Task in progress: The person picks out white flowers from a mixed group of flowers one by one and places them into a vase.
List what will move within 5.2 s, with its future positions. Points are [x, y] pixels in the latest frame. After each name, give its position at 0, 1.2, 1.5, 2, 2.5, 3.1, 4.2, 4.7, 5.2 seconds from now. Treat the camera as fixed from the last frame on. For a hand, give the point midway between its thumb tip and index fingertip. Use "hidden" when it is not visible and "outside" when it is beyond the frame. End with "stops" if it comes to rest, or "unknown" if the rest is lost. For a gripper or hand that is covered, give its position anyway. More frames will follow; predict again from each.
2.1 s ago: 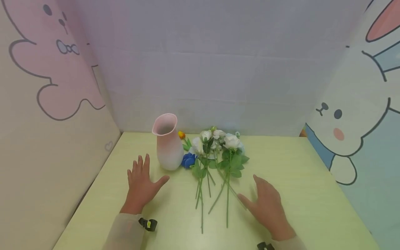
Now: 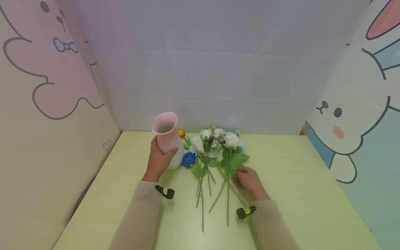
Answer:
large open white rose: [232, 143] [230, 141] [234, 136] [235, 129] [244, 123] [264, 115] [270, 95] [273, 94] [262, 75]
right hand: [236, 172] [231, 171] [231, 168] [231, 162] [231, 159] [234, 144] [226, 115] [224, 109] [214, 101]

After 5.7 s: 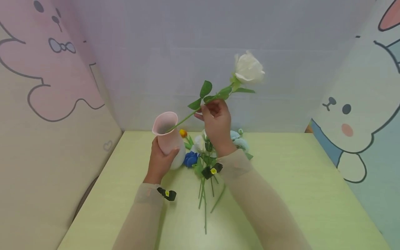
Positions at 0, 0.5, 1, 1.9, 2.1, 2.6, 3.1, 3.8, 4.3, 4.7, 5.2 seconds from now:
large open white rose: [246, 72] [234, 78] [220, 78] [203, 85] [197, 78] [188, 83] [189, 85] [160, 101] stops
right hand: [202, 104] [195, 109] [187, 111] [179, 117] [178, 116] [174, 118] [174, 120] [180, 122] [195, 126] [208, 138] [209, 155]

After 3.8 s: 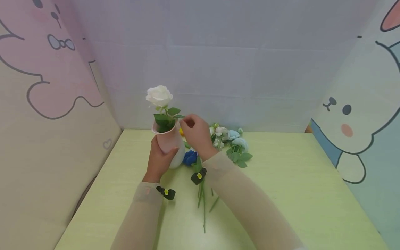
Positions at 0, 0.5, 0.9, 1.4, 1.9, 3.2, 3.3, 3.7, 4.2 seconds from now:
right hand: [179, 121] [195, 125] [207, 137] [208, 154] [208, 161] stops

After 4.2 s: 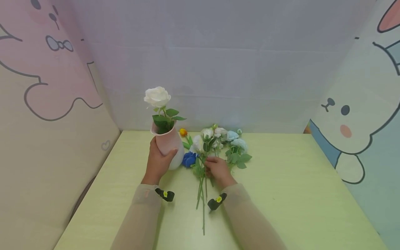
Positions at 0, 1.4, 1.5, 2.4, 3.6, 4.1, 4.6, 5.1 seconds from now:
white rosebud with dark leaves: [207, 135] [209, 127] [209, 125] [220, 116] [228, 102] [231, 93] [232, 84] [233, 75]
right hand: [204, 161] [206, 157] [207, 156] [211, 151] [206, 136] [203, 127] [198, 116] [194, 108]

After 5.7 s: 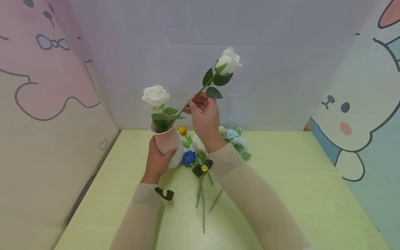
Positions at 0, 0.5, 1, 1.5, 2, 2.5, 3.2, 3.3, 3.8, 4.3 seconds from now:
white rosebud with dark leaves: [227, 63] [218, 72] [206, 83] [197, 84] [191, 85] [192, 97] [189, 100] stops
right hand: [190, 99] [185, 105] [178, 114] [173, 118] [172, 119] [172, 125] [179, 132] [181, 132] [196, 135] [209, 143]

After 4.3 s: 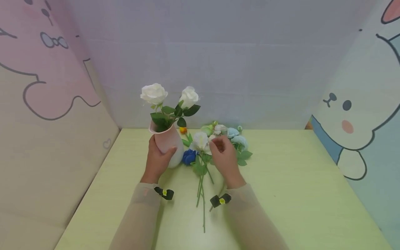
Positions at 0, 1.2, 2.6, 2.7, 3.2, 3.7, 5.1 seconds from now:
white flower spray with green bud: [219, 131] [219, 131] [217, 135] [218, 134] [224, 130] [222, 126] [235, 115]
right hand: [210, 142] [221, 160] [219, 164] [219, 164] [217, 160] [218, 156] [218, 156]

